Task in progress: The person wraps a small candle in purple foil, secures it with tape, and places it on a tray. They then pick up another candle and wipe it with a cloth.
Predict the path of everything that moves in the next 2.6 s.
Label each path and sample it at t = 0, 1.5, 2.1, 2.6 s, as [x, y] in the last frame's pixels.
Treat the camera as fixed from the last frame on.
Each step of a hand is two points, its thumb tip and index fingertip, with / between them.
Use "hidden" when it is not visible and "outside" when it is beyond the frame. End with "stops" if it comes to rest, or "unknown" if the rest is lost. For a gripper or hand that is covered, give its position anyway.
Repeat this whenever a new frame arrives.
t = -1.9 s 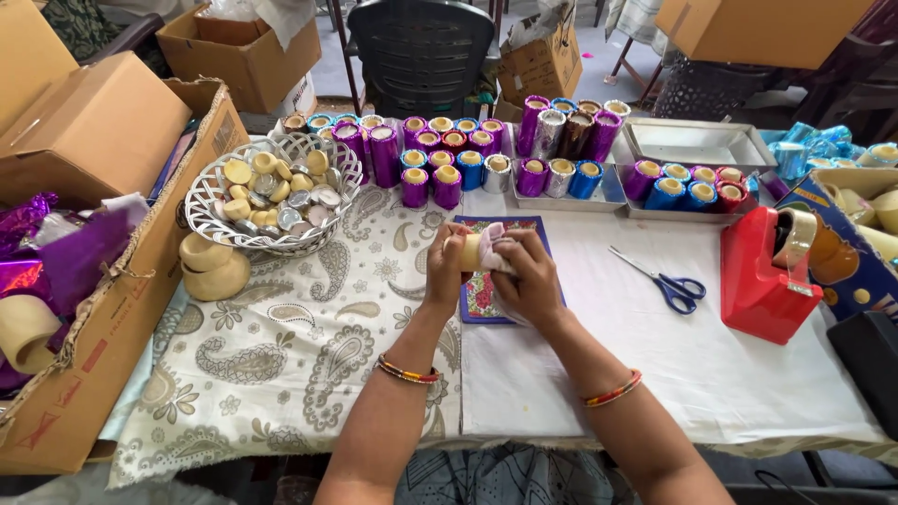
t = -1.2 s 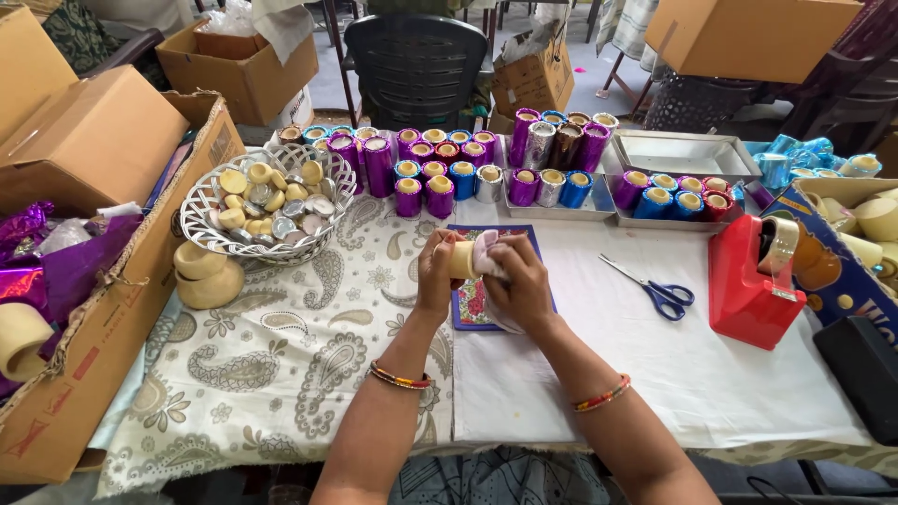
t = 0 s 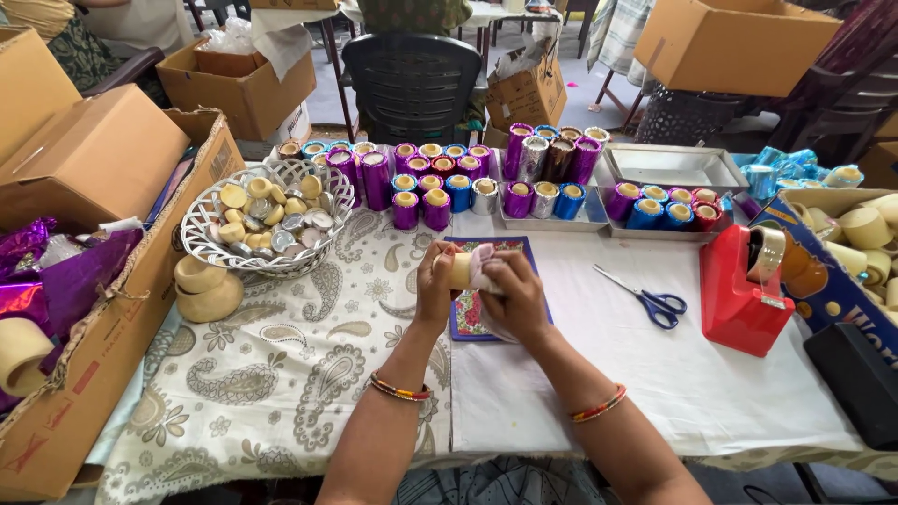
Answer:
pale pink-white wiping cloth: [484, 271] [502, 267] [484, 271] [484, 269]
left hand: [447, 251]/[458, 259] [470, 258]/[469, 253] [458, 248]/[450, 234] [456, 250]/[460, 238]

